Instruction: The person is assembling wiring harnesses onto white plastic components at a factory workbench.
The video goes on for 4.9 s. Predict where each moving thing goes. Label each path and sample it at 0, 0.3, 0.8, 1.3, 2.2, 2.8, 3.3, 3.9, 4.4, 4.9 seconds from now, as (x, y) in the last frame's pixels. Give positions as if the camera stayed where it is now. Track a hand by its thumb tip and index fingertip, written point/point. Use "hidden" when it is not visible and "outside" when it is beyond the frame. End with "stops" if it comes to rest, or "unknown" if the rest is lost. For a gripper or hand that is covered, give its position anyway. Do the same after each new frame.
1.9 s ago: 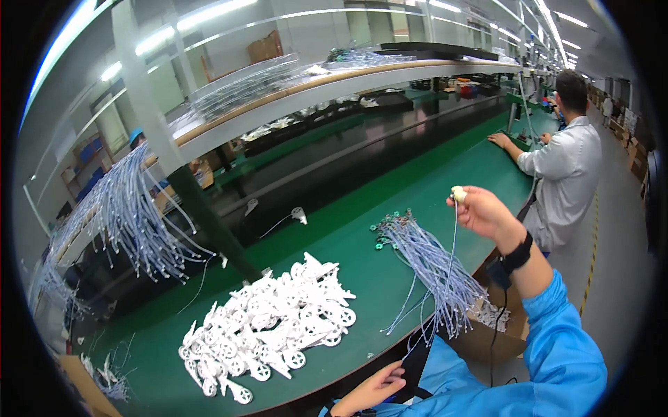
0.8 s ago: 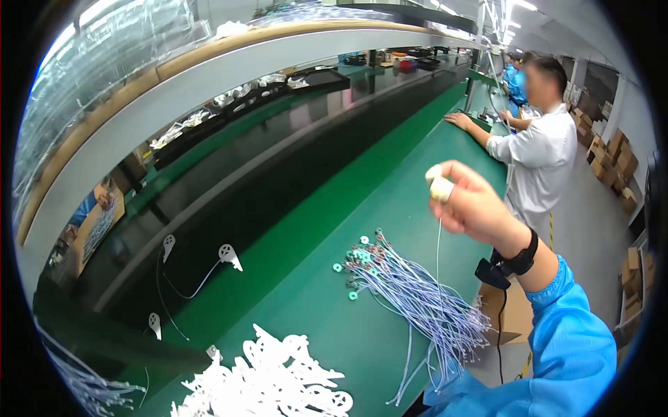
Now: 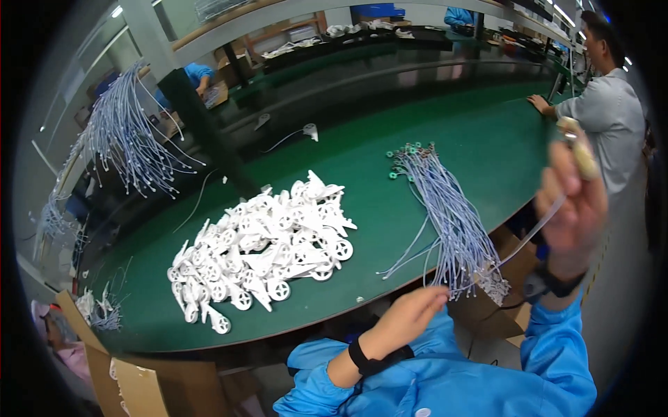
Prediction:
blue-white wire with small round circuit board: (519, 248) (477, 305) (379, 303) (370, 309) (404, 280) (355, 304) (309, 350) (360, 353) (378, 361) (367, 333)
white plastic wheel-shaped housing: hidden hidden hidden hidden (350, 245) (328, 307) (281, 352) (326, 344) (335, 343) (348, 341)
left hand: (438, 302)/(439, 288) (388, 336)/(389, 332) (359, 318)/(361, 312) (358, 313)/(365, 310) (343, 253)/(333, 244) (335, 318)/(324, 298) (290, 362)/(277, 351) (330, 353)/(323, 343) (341, 350)/(335, 337) (357, 350)/(351, 333)
right hand: (585, 150)/(560, 119) (524, 251)/(510, 230) (377, 321)/(373, 288) (385, 315)/(377, 279) (419, 292)/(422, 257) (374, 315)/(377, 271) (332, 338)/(323, 294) (348, 297)/(334, 273) (376, 298)/(380, 263) (368, 333)/(362, 310)

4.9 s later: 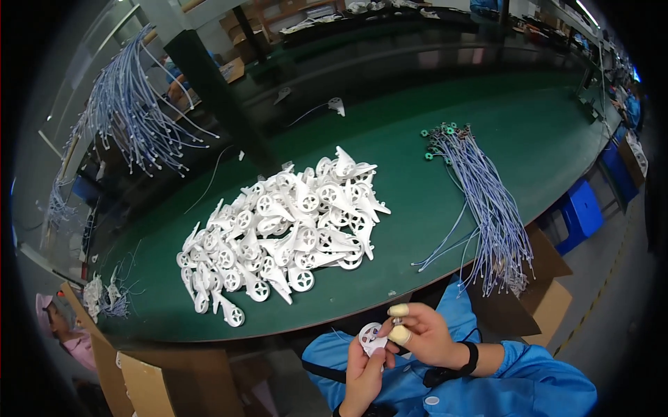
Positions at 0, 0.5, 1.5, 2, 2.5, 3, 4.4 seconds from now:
blue-white wire with small round circuit board: (395, 332) (411, 309) hidden hidden hidden hidden hidden
white plastic wheel-shaped housing: (373, 339) (387, 313) (396, 311) (387, 314) (389, 314) (378, 314) (383, 313)
left hand: (381, 349)/(376, 331) (392, 327)/(393, 310) (394, 323)/(394, 300) (376, 320)/(397, 309) (388, 328)/(389, 306) (369, 321)/(385, 310) (382, 324)/(390, 306)
right hand: (398, 333)/(393, 307) (428, 316)/(423, 291) (408, 321)/(409, 307) (402, 328)/(399, 305) (403, 328)/(400, 314) (394, 329)/(387, 311) (403, 326)/(388, 314)

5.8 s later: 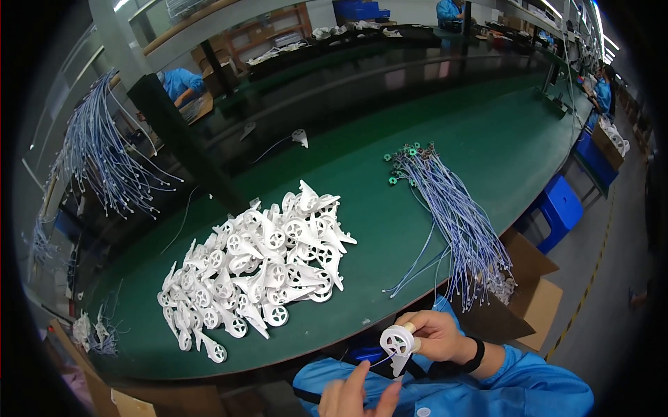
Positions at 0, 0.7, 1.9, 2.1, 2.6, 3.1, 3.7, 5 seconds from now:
blue-white wire with small round circuit board: (380, 361) (397, 367) hidden hidden (514, 312) (533, 172) (513, 168) (513, 168)
white plastic wheel-shaped housing: (397, 343) (403, 350) (414, 332) (470, 308) (555, 237) (481, 146) (477, 142) (477, 142)
left hand: (394, 385)/(354, 356) (422, 358)/(390, 333) (418, 345)/(404, 317) (465, 327)/(458, 292) (466, 315)/(467, 298) (322, 343)/(324, 341) (335, 341)/(345, 349) (321, 337)/(333, 346)
right hand: (407, 349)/(398, 333) (409, 350)/(397, 343) (430, 345)/(422, 324) (470, 351)/(475, 290) (545, 256)/(538, 259) (486, 160)/(491, 154) (462, 228)/(466, 220) (526, 117)/(524, 116)

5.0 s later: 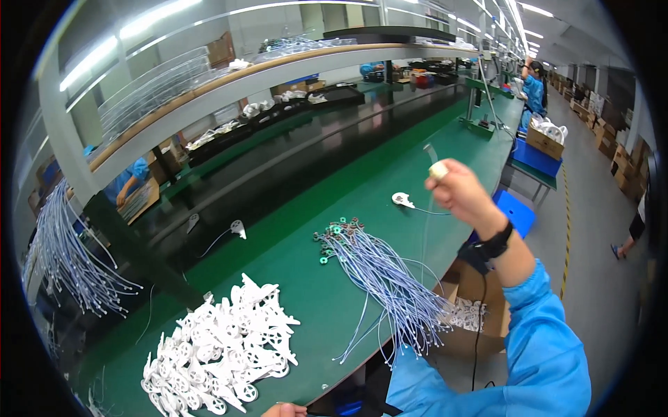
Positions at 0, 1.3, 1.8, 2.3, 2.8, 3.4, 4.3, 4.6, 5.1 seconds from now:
blue-white wire with small round circuit board: (427, 229) (430, 359) (381, 380) (382, 345) (382, 357) (375, 376) (337, 408) (347, 398) (324, 407)
white plastic wheel-shaped housing: hidden hidden (319, 386) (313, 406) (310, 404) (304, 410) outside (336, 401) (339, 395)
left hand: (289, 405)/(303, 410) (259, 330)/(251, 339) (330, 390)/(320, 384) (324, 409)/(320, 400) (323, 407)/(313, 399) (307, 413)/(308, 406) outside (332, 412)/(329, 392) (337, 406)/(332, 388)
right hand: (439, 170)/(437, 169) (507, 292)/(492, 290) (478, 338)/(455, 294) (485, 295)/(465, 265) (476, 295)/(452, 273) (485, 350)/(465, 323) (355, 394)/(342, 381) (357, 404)/(352, 392) (352, 403)/(345, 392)

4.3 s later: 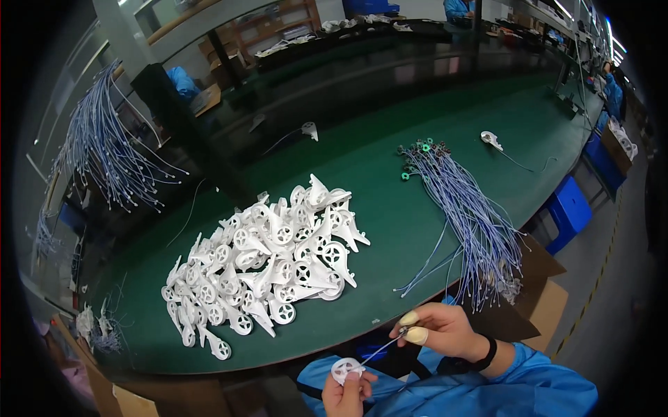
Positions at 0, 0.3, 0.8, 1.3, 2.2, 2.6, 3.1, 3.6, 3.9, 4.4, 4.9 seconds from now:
blue-white wire with small round circuit board: (382, 349) (394, 341) (366, 345) (359, 358) (364, 335) (366, 326) hidden hidden hidden (563, 231) hidden
white plastic wheel-shaped housing: (348, 371) (384, 340) (389, 334) (386, 330) (381, 332) (368, 331) (379, 337) (380, 337) (429, 329) (617, 174) (483, 140)
left hand: (355, 374)/(366, 373) (378, 353)/(379, 327) (385, 347)/(383, 323) (386, 346)/(385, 325) (388, 344)/(380, 319) (349, 337)/(380, 338) (366, 343)/(391, 335) (373, 343)/(394, 344) (410, 374)/(402, 336) (366, 354)/(375, 340) (346, 354)/(348, 343)
right hand: (410, 336)/(400, 317) (407, 349)/(409, 333) (402, 347)/(401, 331) (403, 339)/(398, 329) (394, 340)/(391, 331) (399, 338)/(391, 321) (395, 349)/(384, 332) (397, 348)/(387, 333) (444, 331)/(440, 316) (615, 175)/(612, 163) (488, 144)/(481, 138)

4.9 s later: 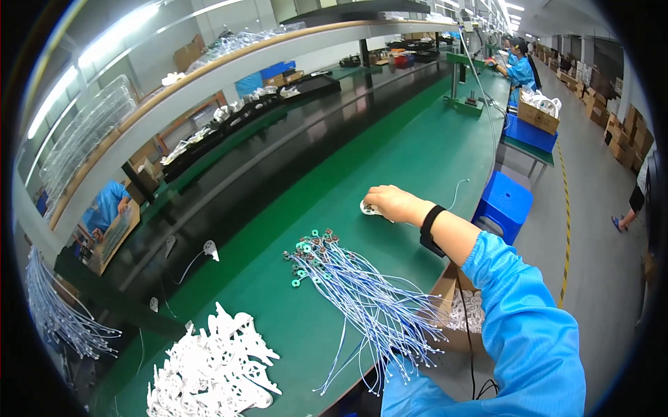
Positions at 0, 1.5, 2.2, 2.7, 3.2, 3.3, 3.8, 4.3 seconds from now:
blue plastic stool: hidden (438, 256) (438, 256) (438, 256) (438, 256) (438, 256) (416, 254) (400, 273)
left hand: outside outside outside outside (400, 390)/(399, 382) (393, 392)/(391, 390) outside (336, 393)/(334, 392)
right hand: (376, 208)/(367, 204) (469, 343)/(470, 336) (404, 294)/(403, 293) (417, 306)/(414, 307) (412, 390)/(411, 390) (410, 389)/(409, 390) (391, 269)/(392, 271) (365, 259)/(389, 261)

